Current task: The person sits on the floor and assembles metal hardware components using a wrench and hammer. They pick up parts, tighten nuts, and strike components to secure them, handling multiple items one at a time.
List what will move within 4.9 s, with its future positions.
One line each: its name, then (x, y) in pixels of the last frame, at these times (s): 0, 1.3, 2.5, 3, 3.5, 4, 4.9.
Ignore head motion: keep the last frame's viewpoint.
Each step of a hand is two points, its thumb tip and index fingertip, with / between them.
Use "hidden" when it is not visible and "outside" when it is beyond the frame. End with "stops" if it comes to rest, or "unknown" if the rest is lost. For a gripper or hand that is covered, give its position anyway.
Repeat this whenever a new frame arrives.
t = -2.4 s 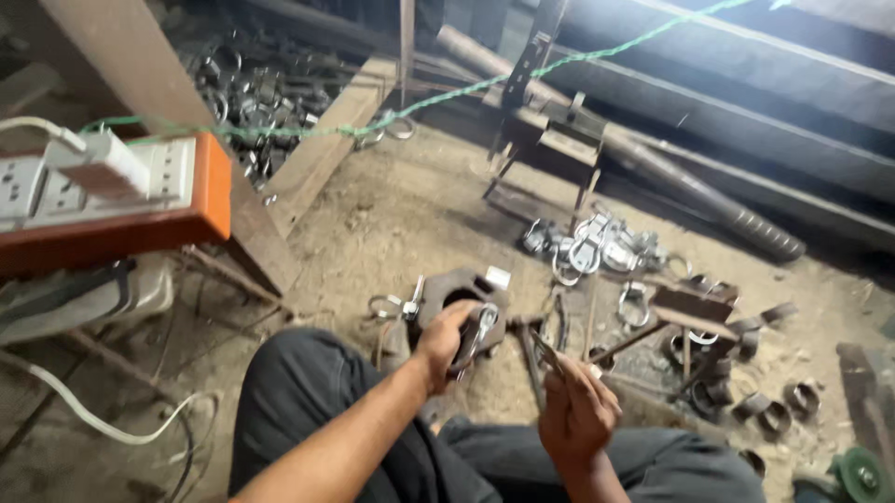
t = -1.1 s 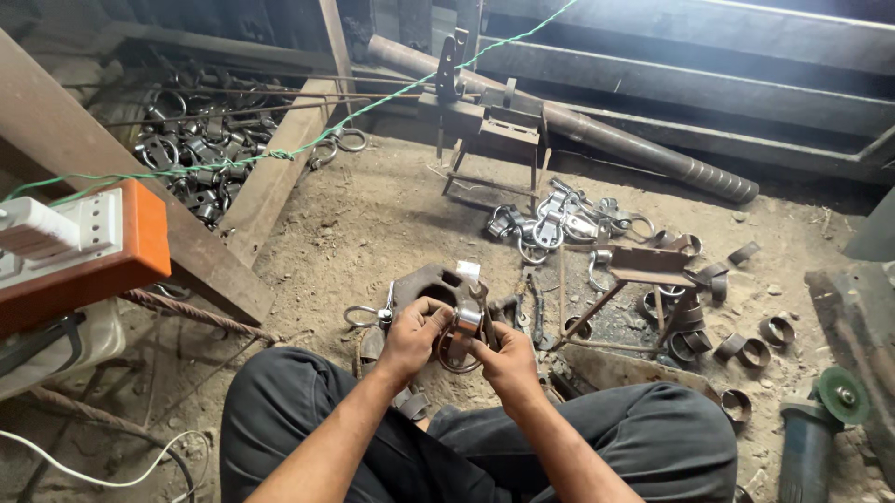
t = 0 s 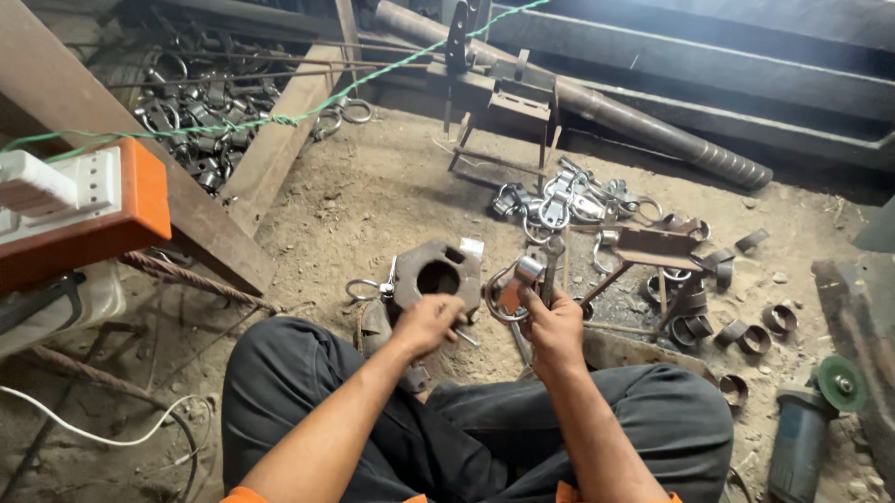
open-ended wrench: (550, 272) (501, 289) (493, 336) stops
metal hammer: (520, 340) hidden (513, 309) (512, 312) (506, 288) (483, 297) (496, 304)
steel shackle ring: (506, 296) (474, 329) (444, 290) (444, 285) (446, 279) stops
shiny folded bracket with bushing: (522, 279) (492, 299) (458, 382) stops
left hand: (464, 305)/(466, 307) (464, 319)/(471, 311) (442, 295)/(439, 293) (442, 284)/(438, 287) stops
right hand: (523, 286)/(520, 286) (486, 306)/(487, 302) (529, 330)/(530, 326) (517, 341)/(528, 334) (518, 306)/(527, 306) (488, 313)/(477, 315) (492, 321)/(482, 334)

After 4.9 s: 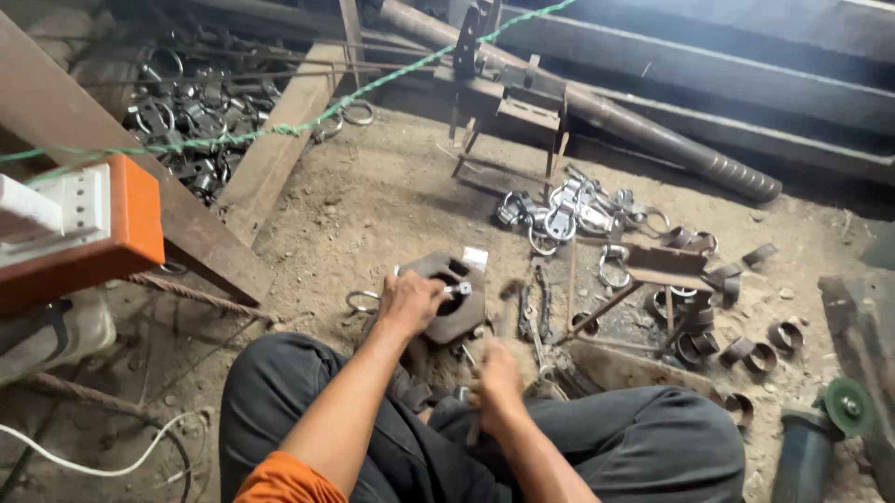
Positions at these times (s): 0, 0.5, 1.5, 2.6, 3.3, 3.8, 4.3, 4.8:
metal hammer: (501, 321) (478, 314) (498, 312) (539, 302) (518, 325) (513, 325) stops
steel shackle ring: (453, 291) (452, 287) (453, 291) (440, 288) (446, 302) (462, 302) (518, 338) (515, 329)
left hand: (450, 296)/(444, 295) (444, 290)/(442, 286) (437, 288)/(435, 297) (425, 276)/(426, 278) (429, 290)/(438, 292) (442, 293)/(451, 298) (463, 377)/(462, 371) (473, 385)/(471, 388)
right hand: (496, 340)/(486, 353) (483, 335)/(474, 359) (503, 324)/(490, 353) (524, 316)/(525, 331) (540, 352)/(540, 338) (499, 306)/(481, 308) (519, 330)/(526, 332) (517, 331)/(526, 336)

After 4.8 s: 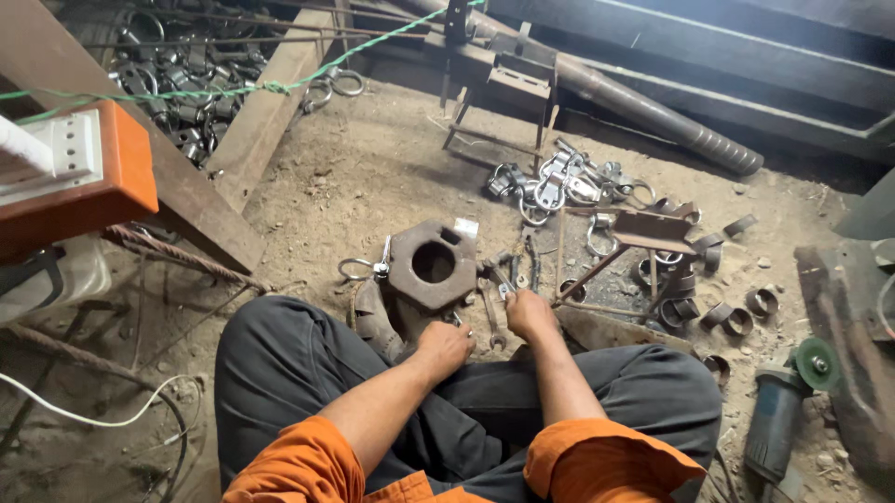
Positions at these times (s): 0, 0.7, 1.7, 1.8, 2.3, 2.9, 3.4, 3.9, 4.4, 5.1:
metal hammer: (499, 278) (499, 278) (503, 281) (502, 282) (510, 262) (515, 278) (523, 252) (524, 255) (525, 258) (490, 286)
steel shackle ring: (506, 293) hidden (473, 319) stops
shiny folded bracket with bushing: hidden (456, 284) (458, 269) (459, 270) (455, 265) (452, 281) stops
left hand: (466, 347)/(464, 350) (469, 294)/(459, 274) (450, 278)/(442, 280) (449, 279)/(442, 279) (443, 279)/(436, 279) (450, 297)/(431, 302) (425, 281)/(431, 283) stops
right hand: (509, 294)/(516, 300) (467, 323)/(453, 317) (516, 298)/(521, 288) (520, 295)/(521, 289) (518, 275)/(522, 272) (512, 292)/(502, 298) (518, 277)/(505, 285) (515, 278)/(499, 280) (511, 277)/(500, 289) (486, 299)/(485, 302)

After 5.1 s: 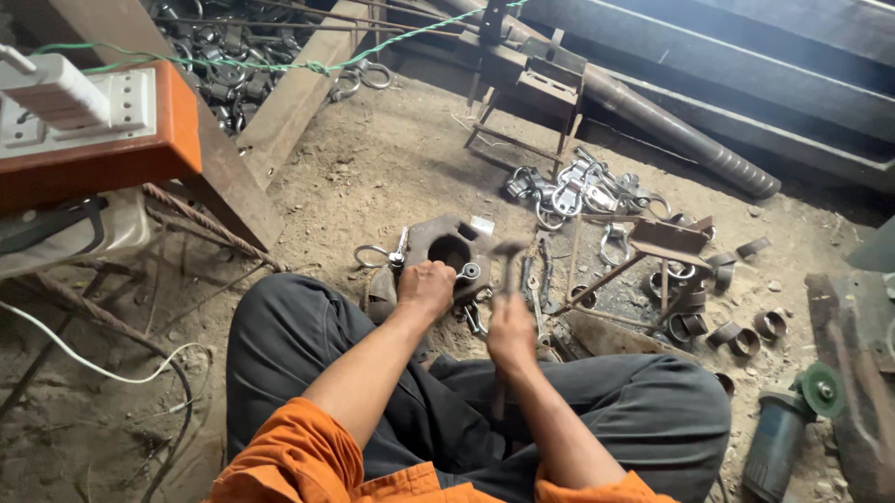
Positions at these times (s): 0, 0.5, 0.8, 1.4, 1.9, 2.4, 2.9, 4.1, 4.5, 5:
metal hammer: (506, 285) (510, 277) (516, 274) (517, 294) (525, 293) (551, 249) (516, 268) (524, 290) (524, 286) (509, 297)
shiny folded bracket with bushing: (467, 272) (466, 272) (466, 274) (463, 271) (469, 248) (467, 270) (461, 269) (474, 253) (468, 272) (473, 279)
left hand: (439, 280)/(445, 282) (440, 280)/(444, 283) (440, 280)/(444, 283) (450, 284)/(446, 283) (471, 265)/(469, 265) (444, 281)/(447, 280) (438, 276)/(443, 278) (472, 273)/(464, 274) (461, 287)/(456, 283) (447, 292)/(453, 290)
right hand: (503, 297)/(500, 300) (507, 293)/(500, 294) (511, 290)/(500, 295) (507, 299)/(504, 307) (511, 294)/(513, 306) (539, 275)/(523, 284) (510, 290)/(501, 291) (516, 297)/(513, 295) (516, 295)/(510, 296) (519, 307)/(528, 274)

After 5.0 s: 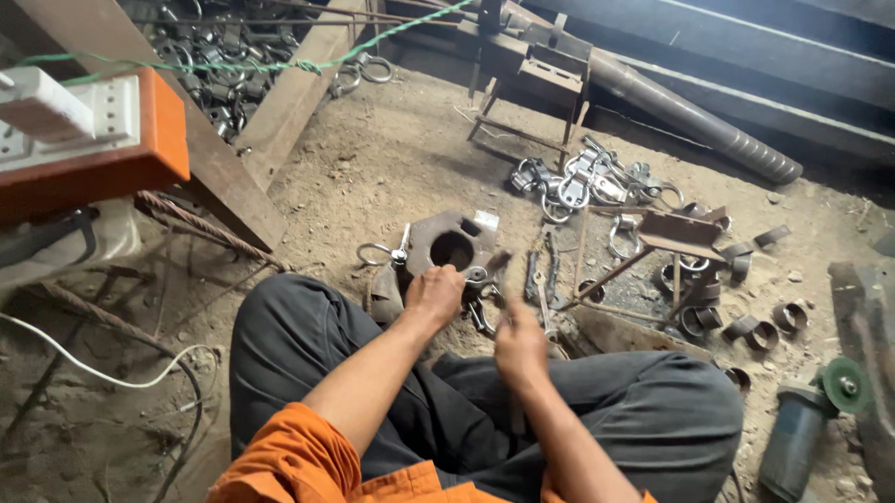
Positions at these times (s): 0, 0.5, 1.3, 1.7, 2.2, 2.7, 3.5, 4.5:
metal hammer: (505, 296) (527, 286) (540, 258) (529, 260) (511, 293) (534, 282) (529, 271) (529, 271)
shiny folded bracket with bushing: (473, 277) (467, 265) (467, 265) (465, 268) (460, 269) (477, 249) (491, 224) (514, 235)
left hand: (447, 290)/(452, 288) (462, 282)/(456, 279) (443, 285)/(450, 281) (444, 283)/(450, 283) (448, 286)/(446, 283) (478, 263)/(480, 266) (485, 233)/(496, 238) (504, 240)/(518, 245)
right hand: (515, 305)/(524, 272) (516, 299)/(531, 276) (519, 297)/(537, 262) (514, 300)/(530, 259) (505, 311)/(520, 281) (553, 304)/(534, 272) (515, 274)/(520, 260) (532, 233)/(527, 224)

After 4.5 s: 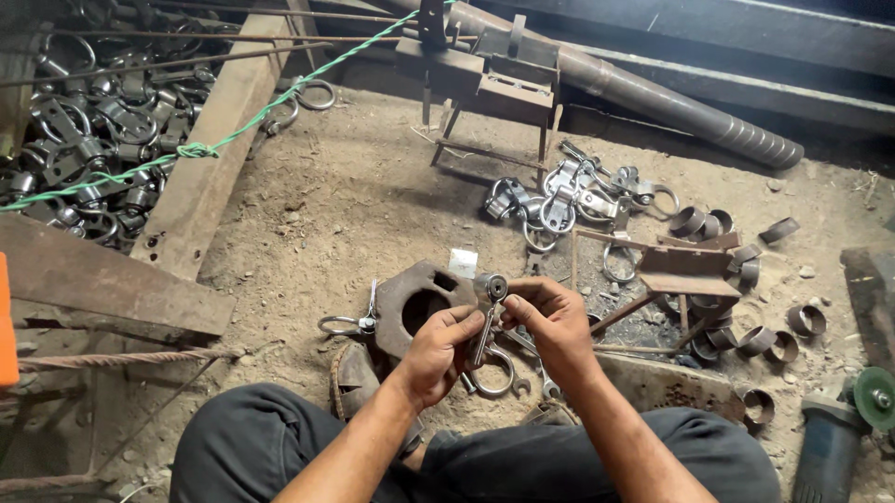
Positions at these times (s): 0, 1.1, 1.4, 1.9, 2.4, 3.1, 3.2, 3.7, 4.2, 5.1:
steel shackle ring: (489, 373) (489, 373) (489, 373) (489, 373) (489, 373) (489, 373) (489, 373) (482, 365) (515, 377) (507, 366)
shiny folded bracket with bushing: (491, 305) (493, 308) (494, 308) (497, 312) (494, 312) (457, 281) (455, 278) (456, 294) (458, 350) (476, 348)
left hand: (479, 313)/(497, 315) (490, 324)/(500, 330) (491, 325)/(502, 330) (493, 328)/(505, 333) (481, 319)/(494, 332) (459, 297)/(461, 290) (458, 290)/(462, 291) (463, 303)/(461, 306) (462, 364)/(464, 364) (476, 372)/(483, 334)
right hand: (511, 301)/(504, 288) (509, 303)/(510, 283) (515, 297)/(512, 285) (524, 298)/(516, 291) (519, 305)/(511, 288) (505, 327)/(509, 321) (501, 348)/(507, 339) (498, 352)/(501, 343) (523, 360)/(515, 343) (527, 334)/(514, 323)

